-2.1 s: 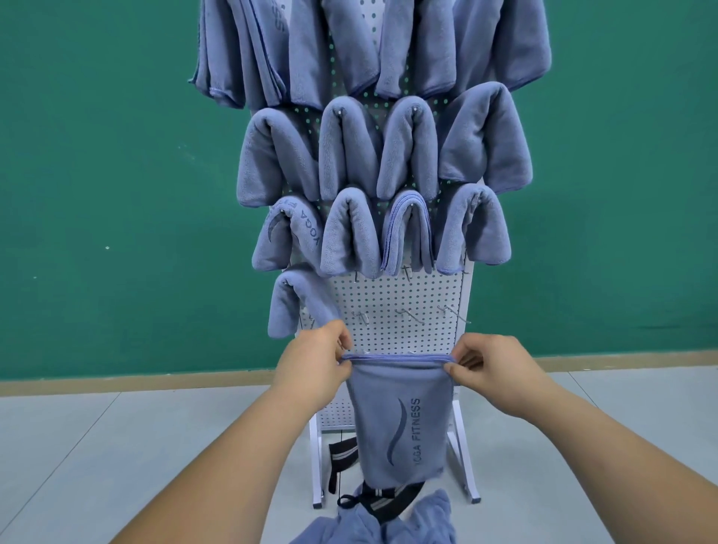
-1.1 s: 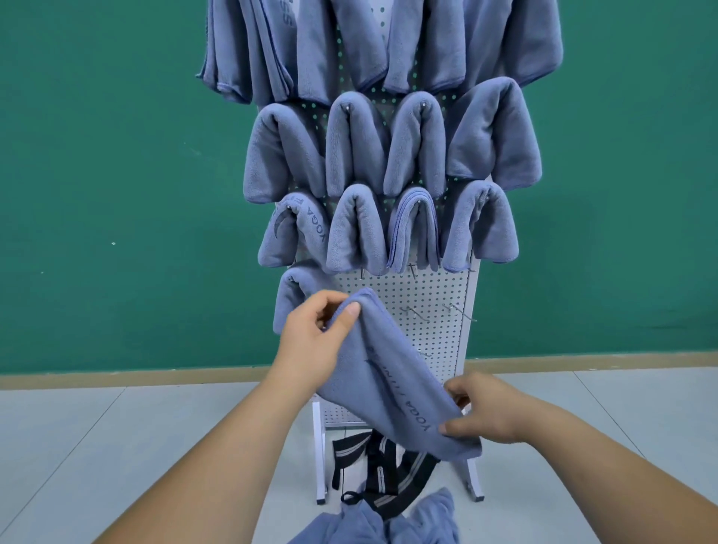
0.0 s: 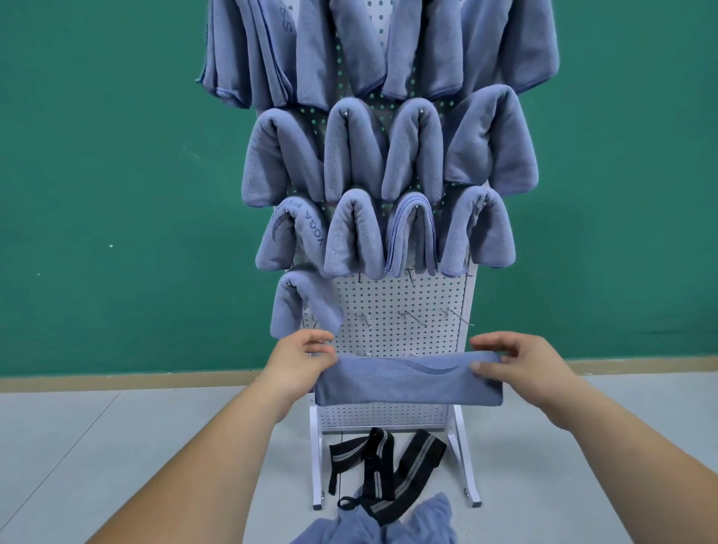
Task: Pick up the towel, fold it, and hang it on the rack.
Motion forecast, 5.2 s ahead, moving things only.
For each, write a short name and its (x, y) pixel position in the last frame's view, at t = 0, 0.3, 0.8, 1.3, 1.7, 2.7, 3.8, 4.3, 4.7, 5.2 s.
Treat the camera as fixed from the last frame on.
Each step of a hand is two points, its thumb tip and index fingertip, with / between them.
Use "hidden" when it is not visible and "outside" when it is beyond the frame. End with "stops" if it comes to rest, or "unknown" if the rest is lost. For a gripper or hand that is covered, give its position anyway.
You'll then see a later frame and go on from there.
blue yoga towel: (407, 379) (413, 375) (413, 378) (402, 385) (389, 368) (360, 289) (365, 300) stops
left hand: (333, 355)/(333, 336) (339, 364)/(339, 365) (335, 359)/(322, 367) (359, 360)/(346, 359) (379, 360)/(375, 354) (336, 293)/(338, 278) (349, 319)/(343, 310) (341, 455)/(345, 418) outside outside
right hand: (475, 368)/(472, 348) (491, 365)/(480, 355) (479, 377)/(485, 368) (443, 366)/(451, 358) (400, 365)/(408, 341) (378, 295)/(372, 279) (377, 324)/(385, 296) (406, 456)/(395, 420) outside outside

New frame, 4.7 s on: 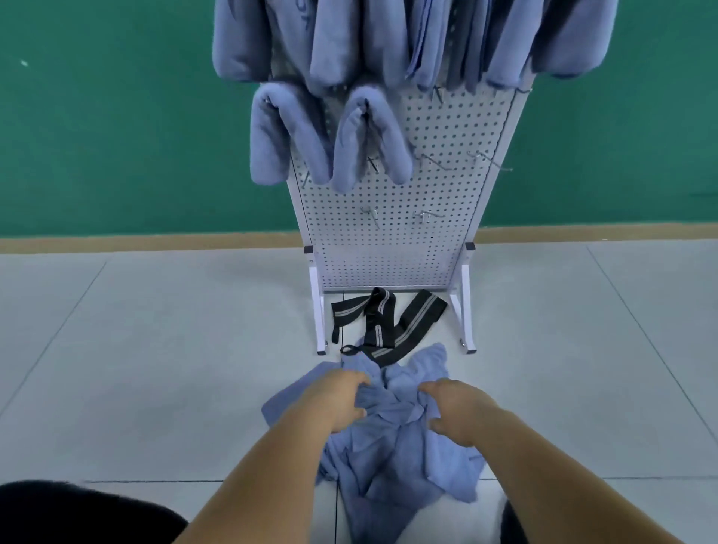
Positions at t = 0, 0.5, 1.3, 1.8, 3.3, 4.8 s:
blue yoga towel: (387, 449) (396, 417) (431, 487) (463, 283) (488, 256) (476, 218)
left hand: (363, 412)/(367, 383) (368, 404)/(374, 399) (416, 314)/(412, 311) (373, 138)/(380, 145) (317, 122)/(321, 131) (271, 175)/(276, 183)
right hand: (432, 418)/(421, 390) (438, 427)/(423, 410) (426, 305)/(432, 306) (507, 129)/(489, 139) (519, 200)/(521, 214) (571, 210)/(578, 218)

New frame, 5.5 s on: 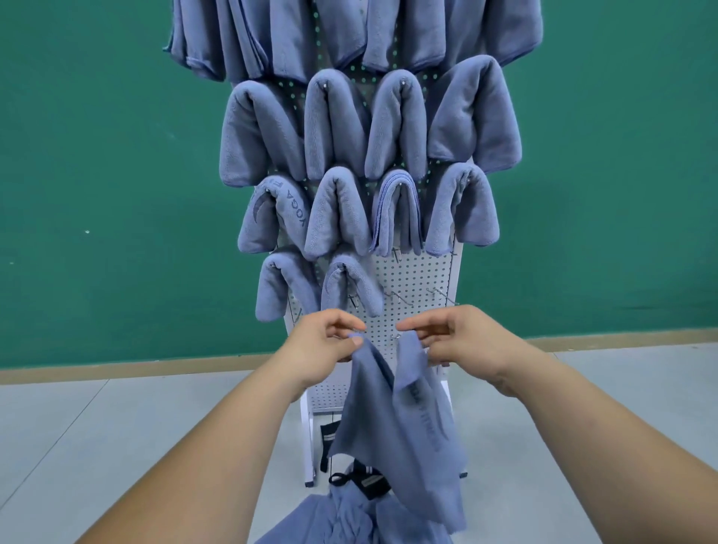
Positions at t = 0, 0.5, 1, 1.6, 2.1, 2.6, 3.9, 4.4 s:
blue yoga towel: (402, 426) (371, 413) (420, 425) (399, 423) (392, 424) (382, 370) (396, 358) (404, 386)
left hand: (358, 341)/(361, 333) (398, 338)/(397, 326) (388, 327)/(394, 318) (389, 339)/(393, 342) (355, 326)/(355, 327) (285, 309)/(289, 312) (283, 298)/(286, 301) (322, 324)/(322, 325)
right hand: (430, 354)/(403, 335) (399, 328)/(414, 349) (400, 338)/(399, 328) (397, 350)/(409, 353) (433, 373)/(434, 360) (483, 347)/(486, 346) (509, 297)/(505, 304) (481, 317)/(479, 323)

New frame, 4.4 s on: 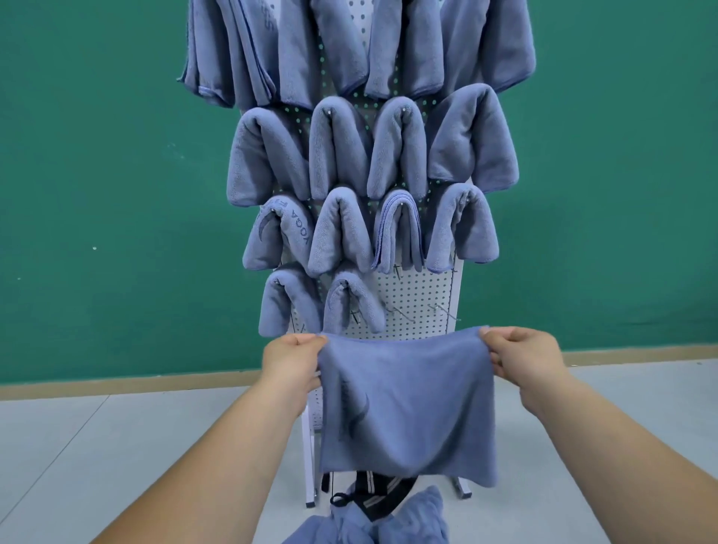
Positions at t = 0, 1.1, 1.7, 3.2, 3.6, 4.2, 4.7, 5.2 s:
blue yoga towel: (406, 404) (407, 403) (403, 401) (388, 357) (403, 393) (405, 376) stops
left hand: (325, 340)/(325, 342) (372, 365)/(381, 350) (362, 354)/(356, 352) (301, 307)/(304, 314) (325, 358)/(302, 334) (337, 364)/(338, 351) (342, 348)/(334, 345) (349, 367)/(333, 366)
right hand: (482, 333)/(480, 340) (417, 350)/(417, 349) (457, 354)/(455, 354) (464, 357)/(467, 356) (475, 357)/(489, 327) (477, 366)/(469, 350) (472, 364)/(471, 345) (470, 365)/(473, 361)

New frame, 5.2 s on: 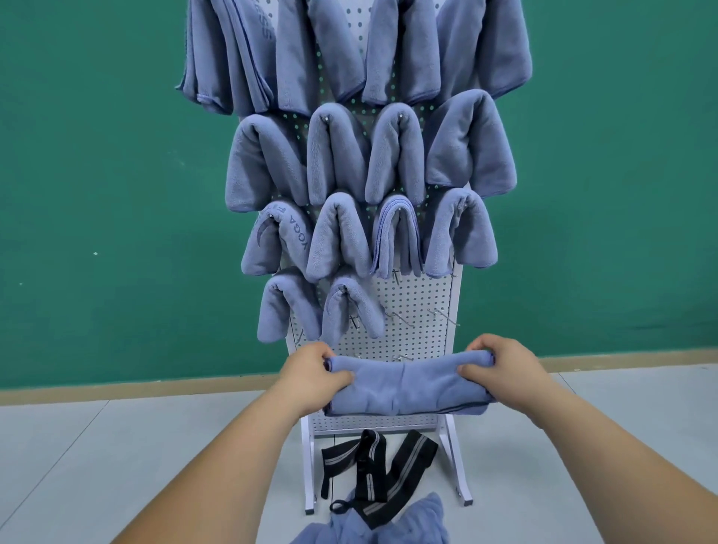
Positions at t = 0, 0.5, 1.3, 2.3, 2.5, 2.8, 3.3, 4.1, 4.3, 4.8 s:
blue yoga towel: (406, 385) (397, 366) (402, 284) (398, 302) stops
left hand: (347, 373)/(331, 372) (393, 353)/(381, 334) (379, 292)/(383, 278) (392, 337)/(377, 323) (382, 391)/(374, 362) (377, 471)/(375, 432) outside outside/(411, 506) outside (415, 492)/(422, 459)
right hand: (468, 371)/(471, 367) (403, 365)/(413, 343) (426, 293)/(417, 276) (406, 339)/(423, 309) (409, 378)/(417, 341) (398, 449)/(396, 411) outside outside/(429, 539) outside (427, 482)/(422, 461)

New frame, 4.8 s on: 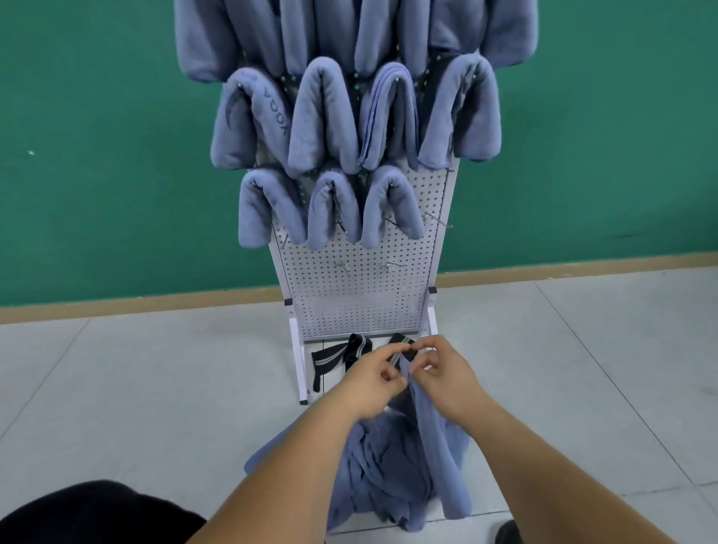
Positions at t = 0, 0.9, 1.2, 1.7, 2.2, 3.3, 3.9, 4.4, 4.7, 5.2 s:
blue yoga towel: (432, 443) (417, 341) (409, 313) (428, 296) (431, 316) (411, 286) (438, 312) (401, 300) (425, 304) (427, 303)
left hand: (404, 378)/(411, 351) (400, 266)/(398, 273) (379, 243)/(379, 249) (345, 251)/(344, 249) (409, 263)/(407, 270) (346, 246)/(346, 256) (365, 257)/(372, 245) (407, 252)/(408, 238) (407, 258)/(410, 243) (405, 251)/(406, 252)
right hand: (416, 369)/(412, 352) (407, 279)/(423, 289) (422, 267)/(433, 278) (475, 265)/(478, 272) (426, 271)/(436, 277) (473, 260)/(475, 265) (455, 258)/(437, 247) (419, 258)/(424, 256) (421, 257)/(419, 250) (421, 269)/(426, 262)

